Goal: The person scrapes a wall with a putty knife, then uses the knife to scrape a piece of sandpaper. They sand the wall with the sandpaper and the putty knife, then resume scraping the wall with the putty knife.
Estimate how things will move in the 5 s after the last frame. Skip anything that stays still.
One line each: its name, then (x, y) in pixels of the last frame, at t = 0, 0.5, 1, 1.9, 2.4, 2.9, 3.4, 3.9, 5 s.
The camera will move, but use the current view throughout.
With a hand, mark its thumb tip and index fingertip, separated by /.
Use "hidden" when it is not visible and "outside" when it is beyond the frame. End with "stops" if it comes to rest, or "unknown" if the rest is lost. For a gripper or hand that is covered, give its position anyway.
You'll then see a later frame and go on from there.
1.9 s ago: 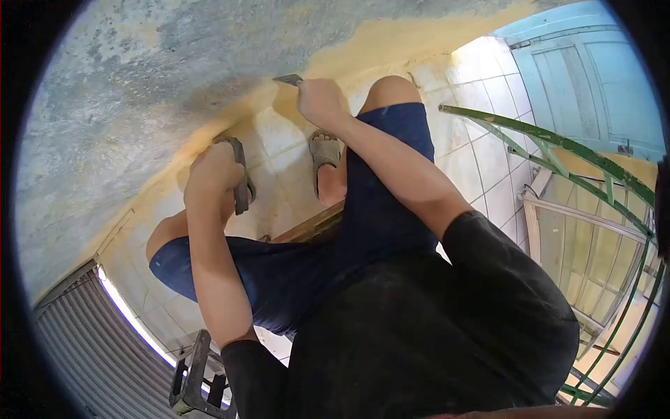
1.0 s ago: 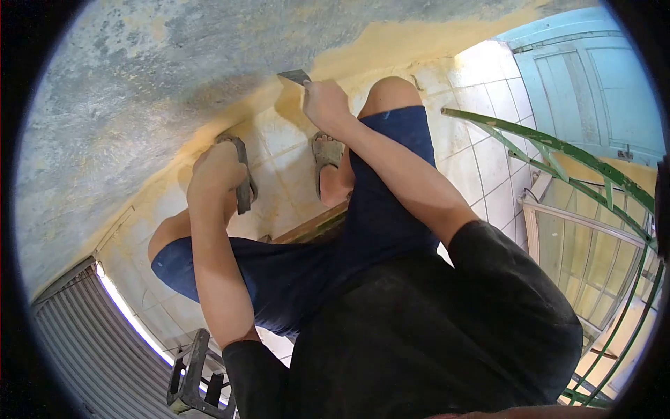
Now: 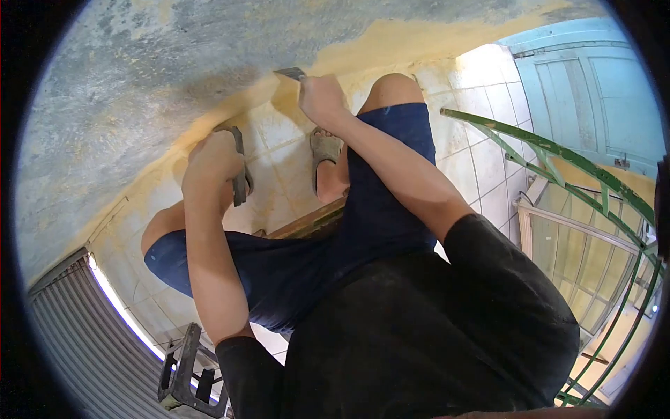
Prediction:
putty knife with wooden handle: (295, 74) (298, 71) (289, 78) (309, 84) (324, 69) stops
dark gray sandpaper sheet: (239, 174) (243, 172) (243, 170) (237, 172) (246, 170) (245, 172) (247, 171) (251, 168) (243, 171)
right hand: (307, 87)/(307, 86) (305, 86)/(303, 83) (298, 86)/(299, 88) (319, 90)/(323, 92) (335, 82)/(331, 79) (332, 79)/(330, 75) (327, 82)/(325, 80) stops

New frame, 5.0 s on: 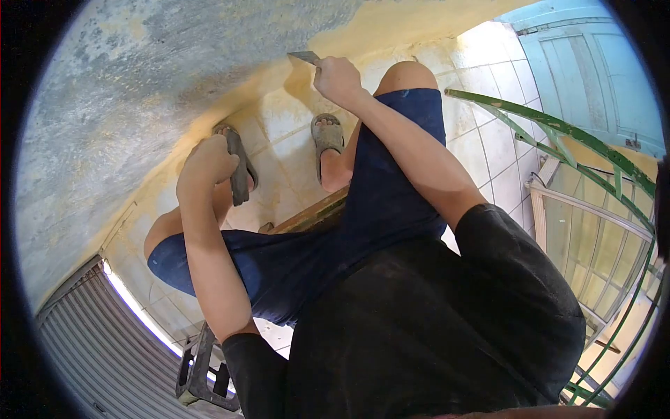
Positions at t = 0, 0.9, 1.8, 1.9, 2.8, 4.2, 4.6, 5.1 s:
putty knife with wooden handle: (310, 58) (304, 61) (304, 61) (301, 64) (299, 62) (285, 71) stops
dark gray sandpaper sheet: (239, 170) (240, 171) (240, 170) (240, 169) (237, 173) (219, 161) (222, 164) (222, 168)
left hand: (226, 157)/(219, 158) (227, 157)/(222, 159) (227, 164)/(223, 158) (226, 159)/(221, 160) (224, 159)/(218, 155) (206, 153)/(201, 151) (208, 157)/(204, 153) (209, 160)/(204, 155)
right hand: (318, 70)/(316, 70) (311, 74)/(310, 73) (310, 73)/(310, 72) (311, 76)/(312, 77) (306, 73)/(305, 74) (296, 79)/(298, 79) stops

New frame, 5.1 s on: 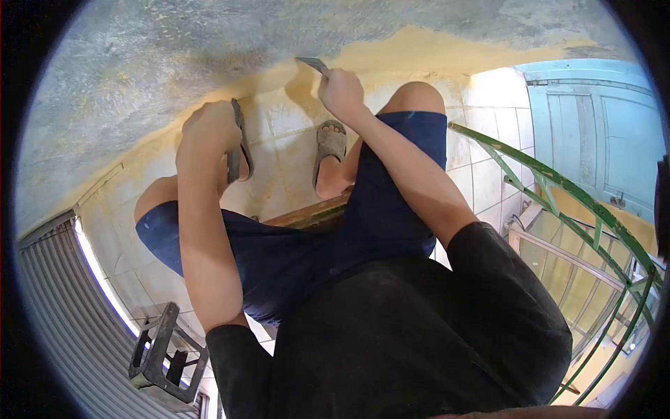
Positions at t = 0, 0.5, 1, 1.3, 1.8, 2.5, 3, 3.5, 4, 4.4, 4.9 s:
putty knife with wooden handle: (318, 65) (316, 66) (309, 67) (310, 67) (307, 68) (297, 72) (296, 101) (314, 82) (298, 80) (294, 71) (291, 71)
dark gray sandpaper sheet: (237, 147) (239, 148) (234, 151) (235, 153) (234, 156) (226, 170) (239, 164) (307, 110) (309, 81) (317, 76) (315, 74)
left hand: (226, 134)/(220, 129) (227, 136)/(224, 130) (225, 136)/(221, 130) (225, 139)/(222, 134) (222, 144)/(221, 139) (215, 150)/(215, 142) (223, 145)/(230, 141) (286, 106)/(285, 103) (291, 79)/(298, 84) (302, 76)/(306, 84) (300, 75)/(300, 84)
right hand: (324, 82)/(326, 84) (322, 82)/(324, 83) (319, 83)/(321, 83) (319, 79)/(320, 79) (311, 81)/(312, 81) (304, 87)/(308, 88) (307, 105)/(318, 116) (325, 82)/(317, 95) (309, 90)/(306, 94) (302, 83)/(297, 87) (298, 80)/(295, 88)

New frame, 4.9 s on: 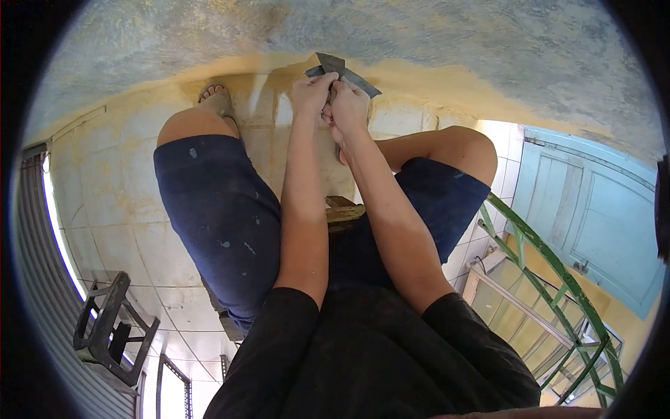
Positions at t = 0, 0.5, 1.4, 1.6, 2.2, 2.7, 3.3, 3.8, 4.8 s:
right hand: (336, 79)/(331, 87) (340, 83)/(338, 90) (337, 78)/(333, 84) (336, 82)/(331, 87) (334, 80)/(329, 87) (332, 75)/(326, 80) (334, 76)/(327, 80) (342, 77)/(335, 82) (350, 78)/(339, 81)

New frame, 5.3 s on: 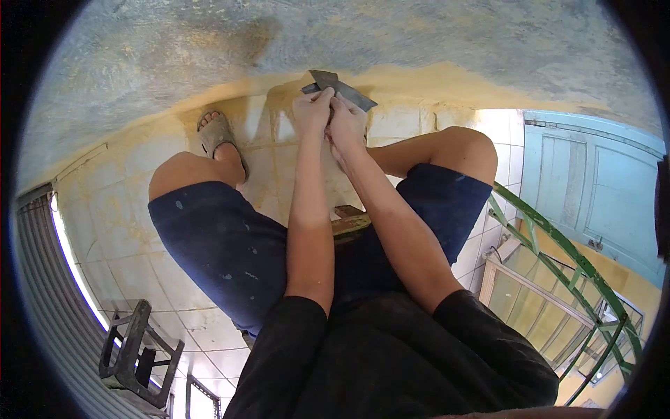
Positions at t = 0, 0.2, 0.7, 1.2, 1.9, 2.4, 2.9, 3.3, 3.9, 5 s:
putty knife with wooden handle: (327, 83) (324, 84) (325, 81) (324, 82) (333, 81) (335, 83) (327, 92) (372, 98) (406, 112) (341, 110)
dark gray sandpaper sheet: (347, 92) (344, 93) (345, 91) (344, 93) (352, 91) (354, 92) (344, 102) (306, 115) (323, 121) (358, 135)
left hand: (330, 89)/(330, 93) (331, 90)/(330, 95) (325, 85)/(324, 91) (327, 90)/(326, 96) (336, 88)/(334, 92) (336, 88)/(335, 94) (321, 99)/(324, 105) (294, 110)/(276, 100) (323, 105)/(319, 88) (354, 82)/(358, 99)
right hand: (334, 95)/(325, 98) (332, 93)/(325, 98) (328, 91)/(320, 94) (329, 95)/(322, 97) (340, 95)/(331, 99) (342, 95)/(331, 95) (332, 104)/(334, 106) (385, 111)/(390, 114) (423, 124)/(423, 120) (375, 117)/(385, 86)

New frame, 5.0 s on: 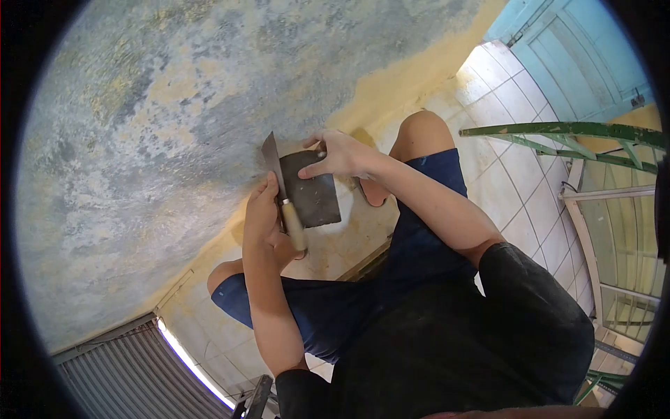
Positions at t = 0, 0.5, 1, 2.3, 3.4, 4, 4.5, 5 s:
putty knife with wooden handle: (281, 186) (296, 188) (247, 175) (261, 190) (246, 205) (249, 199) (244, 204) (242, 208)
dark gray sandpaper sheet: (309, 190) (317, 210) (307, 201) (294, 148) (306, 141) (272, 172) (265, 174) (271, 174)
left hand: (272, 169)/(289, 172) (291, 173)/(303, 184) (241, 180)/(250, 197) (255, 199)/(252, 207) (242, 215)/(240, 222) (243, 211)/(241, 217) (237, 217)/(238, 221) (235, 217)/(232, 227)
right hand: (304, 175)/(310, 146) (317, 196)/(315, 199) (307, 191)/(302, 192) (294, 144)/(291, 135) (301, 140)/(300, 135) (274, 160)/(269, 159) (271, 157)/(266, 153) (275, 162)/(272, 163)

